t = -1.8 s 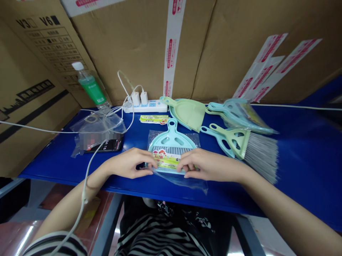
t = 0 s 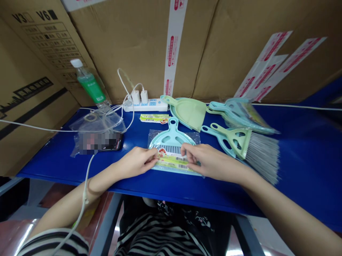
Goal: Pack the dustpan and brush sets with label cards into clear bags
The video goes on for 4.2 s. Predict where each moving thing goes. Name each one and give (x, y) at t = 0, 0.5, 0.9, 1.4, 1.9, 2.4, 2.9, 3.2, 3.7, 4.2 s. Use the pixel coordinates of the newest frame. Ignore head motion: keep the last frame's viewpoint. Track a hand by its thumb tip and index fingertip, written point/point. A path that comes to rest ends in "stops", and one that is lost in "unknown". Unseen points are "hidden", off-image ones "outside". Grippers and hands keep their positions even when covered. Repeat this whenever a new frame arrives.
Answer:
left hand: (156, 159)/(154, 163) (152, 152)/(157, 155) (160, 159)/(170, 159) (159, 159)/(171, 159) (160, 158)/(169, 159) (157, 157)/(165, 157) (143, 148)/(154, 156) (142, 147)/(148, 157) (150, 153)/(146, 159) (146, 154)/(144, 155)
right hand: (191, 162)/(183, 160) (190, 159)/(183, 159) (193, 159)/(183, 159) (192, 159)/(178, 161) (185, 163)/(174, 166) (193, 163)/(180, 165) (205, 159)/(193, 165) (208, 156)/(197, 164) (193, 157)/(201, 164) (197, 158)/(197, 158)

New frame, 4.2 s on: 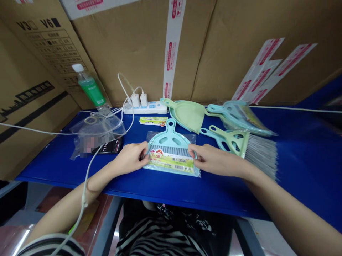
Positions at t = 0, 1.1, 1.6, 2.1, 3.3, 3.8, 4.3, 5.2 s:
left hand: (146, 157)/(143, 158) (147, 155)/(143, 156) (146, 155)/(143, 156) (156, 161)/(161, 160) (145, 157)/(144, 161) (144, 152)/(143, 152) (145, 153)/(142, 154) (146, 154)/(147, 154)
right hand: (196, 160)/(196, 160) (195, 163)/(194, 161) (193, 161)/(194, 161) (178, 165)/(172, 167) (190, 161)/(198, 165) (193, 160)/(197, 159) stops

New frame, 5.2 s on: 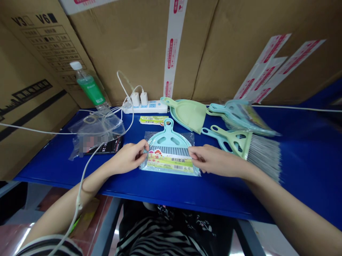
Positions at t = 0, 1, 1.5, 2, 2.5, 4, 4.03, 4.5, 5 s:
right hand: (194, 161)/(200, 161) (193, 163)/(200, 163) (188, 165)/(199, 164) (186, 162)/(190, 162) (193, 163)/(188, 163) (190, 162)/(174, 168) (191, 162)/(175, 169) (185, 162)/(171, 165) (191, 161)/(189, 172)

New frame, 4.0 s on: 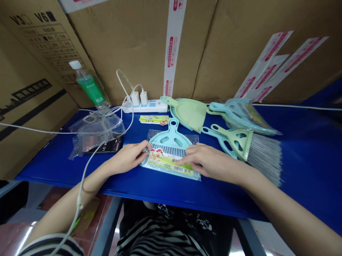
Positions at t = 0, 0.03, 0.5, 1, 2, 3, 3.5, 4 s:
right hand: (190, 162)/(174, 168) (191, 162)/(175, 168) (185, 161)/(170, 165) (190, 160)/(189, 171) (190, 161)/(179, 169) (190, 160)/(176, 167) (189, 160)/(195, 171) (194, 141)/(188, 141)

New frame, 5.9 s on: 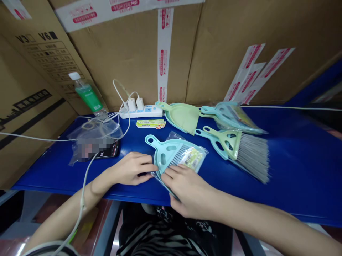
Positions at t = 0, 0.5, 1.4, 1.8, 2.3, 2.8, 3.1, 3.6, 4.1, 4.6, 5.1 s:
bagged blue dustpan and brush set with label card: (177, 158) (174, 160) (225, 106) (227, 108) (229, 109) (231, 110) (231, 108) (229, 107) (231, 111) stops
green dustpan: (183, 117) (183, 117) (183, 117) (183, 117) (183, 117) (183, 117) (185, 117) (182, 117) (176, 123) (162, 138) (167, 157)
green brush with gray bristles: (238, 146) (238, 146) (238, 146) (238, 146) (238, 146) (238, 146) (238, 146) (238, 146) (238, 150) (234, 145) (234, 140)
left hand: (155, 174)/(157, 171) (154, 183)/(156, 176) (151, 169)/(153, 169) (153, 168)/(153, 168) (155, 165)/(154, 165) (173, 138)/(179, 132) (178, 129)/(180, 129) (178, 127)/(176, 130) (172, 138)/(172, 140) (159, 156)/(162, 156) (166, 177)/(169, 176)
right hand: (168, 195)/(162, 185) (174, 189)/(168, 191) (230, 115)/(227, 119) (233, 121)/(228, 120) (232, 119)/(224, 116) (245, 120)/(232, 117) (234, 122)/(228, 119) (230, 119)/(223, 116) (213, 127)/(208, 125) (208, 133)/(205, 130) (204, 134)/(198, 131)

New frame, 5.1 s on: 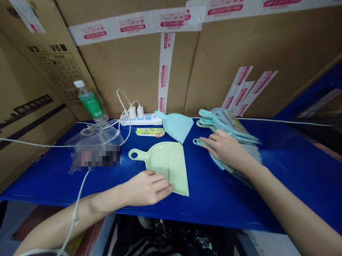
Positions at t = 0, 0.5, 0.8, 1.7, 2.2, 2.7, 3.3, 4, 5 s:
green dustpan: (167, 166) (177, 170) (181, 173) (180, 173) (180, 173) (182, 174) (182, 175) (182, 175) (173, 176)
green brush with gray bristles: (232, 151) (222, 165) (208, 162) (180, 170) (179, 169) (181, 171) (180, 171) (180, 171) (169, 175)
blue brush with blue bristles: (226, 163) (226, 163) (226, 163) (226, 163) (235, 161) (230, 159) stops
left hand: (167, 188)/(170, 187) (172, 196)/(183, 197) (167, 187)/(174, 186) (154, 155)/(155, 163) (158, 160)/(159, 162) (161, 162)/(160, 163) (160, 164)/(161, 163) (161, 165)/(161, 162) (152, 163)/(151, 167)
right hand: (203, 144)/(197, 141) (193, 150)/(183, 146) (182, 154)/(172, 148) (185, 152)/(182, 147) (214, 157)/(208, 154) (168, 182)/(161, 156) (167, 179)/(159, 159) (167, 180)/(160, 159) (168, 181)/(160, 156)

